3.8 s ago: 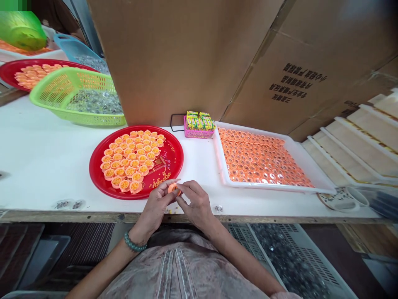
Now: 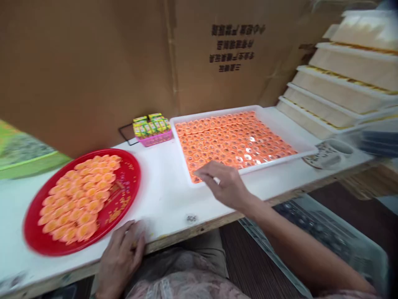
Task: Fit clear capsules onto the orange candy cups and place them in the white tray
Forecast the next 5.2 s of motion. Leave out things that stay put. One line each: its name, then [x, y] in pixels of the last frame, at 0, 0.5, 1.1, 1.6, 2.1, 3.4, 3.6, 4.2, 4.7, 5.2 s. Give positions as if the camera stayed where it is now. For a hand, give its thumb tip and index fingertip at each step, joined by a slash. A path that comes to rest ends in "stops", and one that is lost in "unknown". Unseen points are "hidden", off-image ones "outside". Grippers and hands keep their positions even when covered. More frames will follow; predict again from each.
orange candy cup: hidden [111, 178] [110, 179] [90, 219] [78, 204] [87, 209] [86, 211] [92, 218] [89, 211] [92, 210]
left hand: [140, 239]/[143, 229] [119, 248]/[123, 238] [74, 236]/[82, 227] [84, 217]/[92, 210] [66, 210]/[72, 196] [77, 212]/[84, 204] [77, 216]/[83, 209] [83, 219]/[90, 212] [83, 210]/[83, 209] [86, 209]/[81, 209]
right hand: [204, 176]/[199, 177] [119, 175]/[113, 175] [120, 178]/[118, 180] [99, 209]/[93, 214] [91, 210]/[87, 207] [97, 210]/[90, 212] [93, 216]/[91, 219] [96, 220]/[98, 220] [101, 207]/[104, 208] [193, 214]/[193, 212]

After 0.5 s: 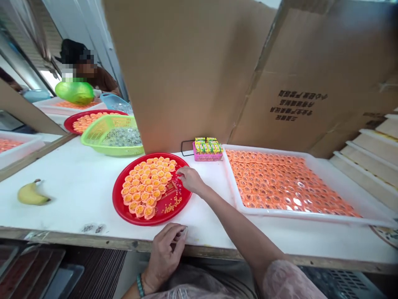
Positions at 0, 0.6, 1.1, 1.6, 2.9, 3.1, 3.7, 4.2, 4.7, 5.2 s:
orange candy cup: [175, 177] [172, 177] [166, 203] [162, 188] [167, 195] [166, 196] [167, 203] [164, 197] [169, 197] [175, 208]
clear capsule lid: [236, 241] [236, 241] [236, 241] [236, 241] [236, 241] [236, 241] [236, 241] [236, 241] [236, 241] [219, 226]
left hand: [182, 237]/[186, 229] [155, 211]/[158, 207] [162, 200]/[166, 196] [160, 189]/[160, 181] [165, 194]/[165, 190] [165, 197]/[164, 193] [166, 201]/[166, 198] [163, 194]/[161, 193] [166, 194]/[165, 192] [172, 205]/[173, 202]
right hand: [181, 177]/[176, 175] [178, 179]/[176, 180] [174, 198]/[170, 200] [166, 196]/[164, 193] [173, 198]/[167, 198] [170, 202]/[167, 203] [170, 206]/[169, 207] [172, 197]/[173, 198] [241, 236]/[240, 235] [217, 231]/[217, 223]

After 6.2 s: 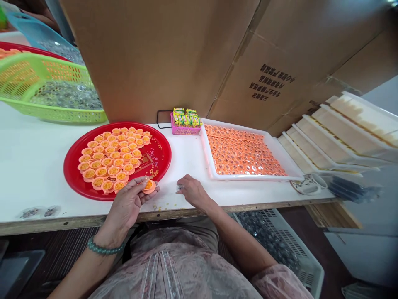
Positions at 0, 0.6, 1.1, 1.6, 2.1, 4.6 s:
orange candy cup: [149, 187] [154, 188] [155, 189] [157, 187] [163, 188] hidden
clear capsule lid: [180, 189] [179, 188] [176, 187] [161, 185] [163, 185] hidden
left hand: [148, 183]/[148, 180] [152, 182]/[155, 181] [152, 185]/[154, 183] [156, 185]/[159, 180] [162, 184]/[166, 180] [172, 198]/[174, 186]
right hand: [177, 192]/[176, 187] [178, 190]/[176, 184] [175, 187]/[175, 181] [158, 187]/[161, 183] [160, 184]/[166, 183] [263, 117]/[263, 121]

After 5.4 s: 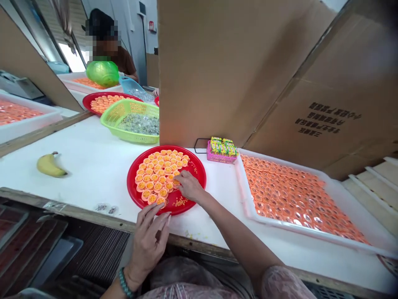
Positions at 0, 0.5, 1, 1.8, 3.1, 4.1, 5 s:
orange candy cup: [177, 184] [184, 186] [176, 185] [179, 192] [198, 221] [194, 217] [197, 212]
clear capsule lid: [210, 216] [210, 216] hidden hidden [216, 226] [211, 217] [201, 211]
left hand: [165, 222]/[170, 214] [160, 199]/[163, 191] [177, 181]/[179, 179] [179, 190]/[179, 184] [200, 219]/[201, 213] [199, 218]/[194, 210] [195, 208]/[198, 202]
right hand: [177, 186]/[173, 180] [183, 190]/[181, 180] [181, 188]/[174, 183] [185, 192]/[179, 188] [215, 226]/[215, 224] [212, 213]/[209, 204] [207, 209]/[206, 208]

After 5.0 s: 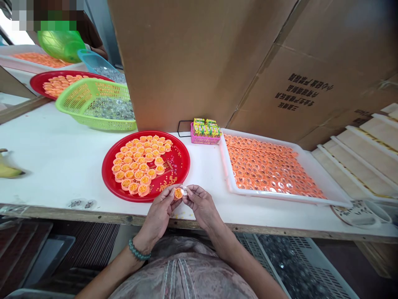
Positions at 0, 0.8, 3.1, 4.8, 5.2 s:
right hand: [188, 190]/[188, 189] [184, 190]/[181, 191] [238, 134]/[235, 140] unknown

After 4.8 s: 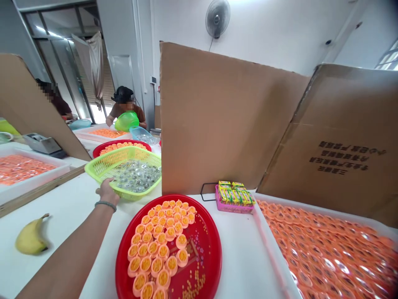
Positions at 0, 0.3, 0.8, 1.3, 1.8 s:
bunch of clear capsule lids: hidden hidden hidden [202, 275] [215, 261]

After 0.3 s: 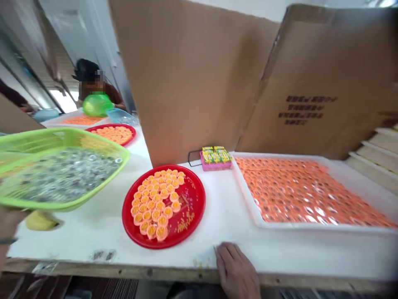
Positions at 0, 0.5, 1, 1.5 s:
green plastic basket: hidden hidden [173, 224] [176, 205]
bunch of clear capsule lids: hidden hidden [186, 209] [198, 201]
right hand: [218, 255]/[215, 254] [228, 264]/[224, 242] [172, 244]/[176, 208] [202, 216]/[203, 207]

